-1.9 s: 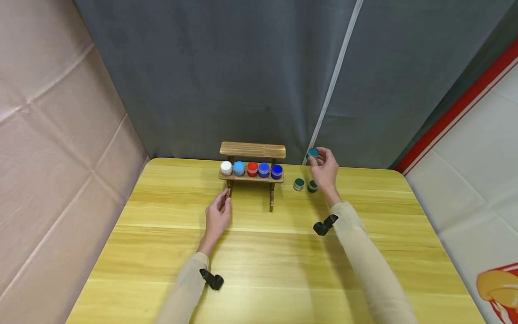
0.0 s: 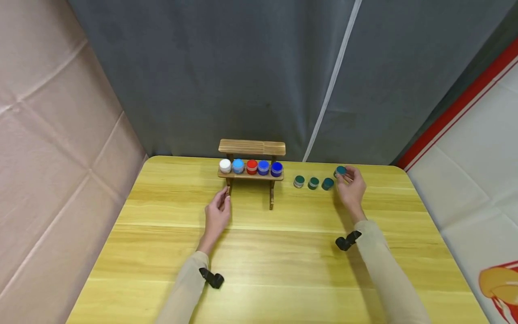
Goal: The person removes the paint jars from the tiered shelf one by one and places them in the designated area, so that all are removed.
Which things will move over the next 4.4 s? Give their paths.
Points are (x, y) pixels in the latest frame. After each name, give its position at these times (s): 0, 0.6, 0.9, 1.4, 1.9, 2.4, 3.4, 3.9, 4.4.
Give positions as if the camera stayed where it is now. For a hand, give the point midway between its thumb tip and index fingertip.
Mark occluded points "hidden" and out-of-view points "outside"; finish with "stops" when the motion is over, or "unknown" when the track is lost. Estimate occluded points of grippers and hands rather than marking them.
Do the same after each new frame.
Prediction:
teal paint jar: (340, 172) (343, 178) (342, 182) stops
right hand: (343, 171) (346, 177) (345, 181) (346, 183) (346, 176) (334, 170) (301, 169) (282, 168) (274, 167)

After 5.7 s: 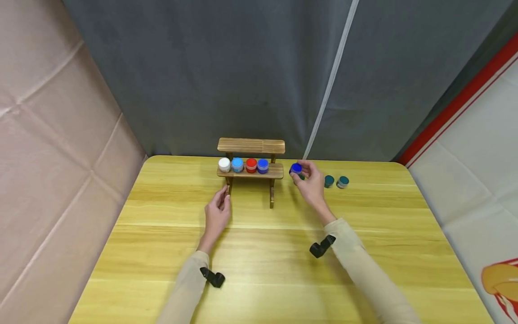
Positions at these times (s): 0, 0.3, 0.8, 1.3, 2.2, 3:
dark blue paint jar: (295, 169) (293, 177) (290, 186) (290, 188) stops
right hand: (295, 168) (292, 175) (289, 186) (289, 188) (292, 167) (274, 162)

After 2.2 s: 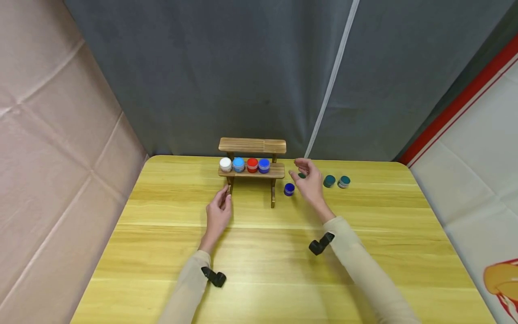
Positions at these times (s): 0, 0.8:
right hand: (293, 166) (275, 161)

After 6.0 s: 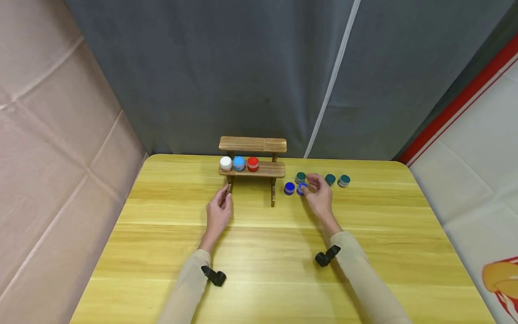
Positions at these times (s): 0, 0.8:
right hand: (305, 182) (291, 172)

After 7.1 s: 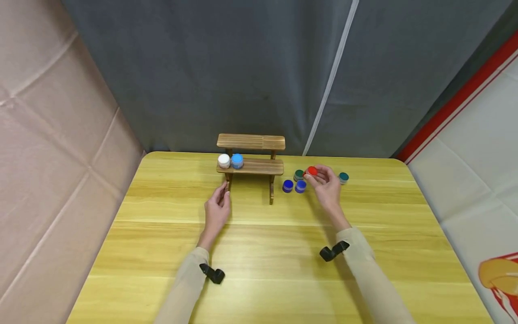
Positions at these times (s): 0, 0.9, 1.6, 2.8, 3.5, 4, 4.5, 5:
red paint jar: (312, 172) (318, 182) (316, 187) stops
right hand: (311, 171) (317, 181) (317, 186) (320, 183) (312, 180) (303, 178) (293, 176) (281, 173)

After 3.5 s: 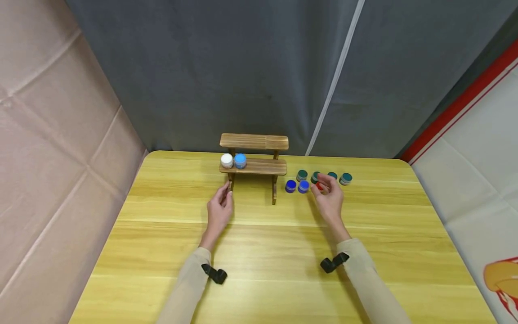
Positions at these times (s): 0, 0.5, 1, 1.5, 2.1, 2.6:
right hand: (315, 180) (307, 179) (296, 176) (284, 174) (271, 170) (261, 166)

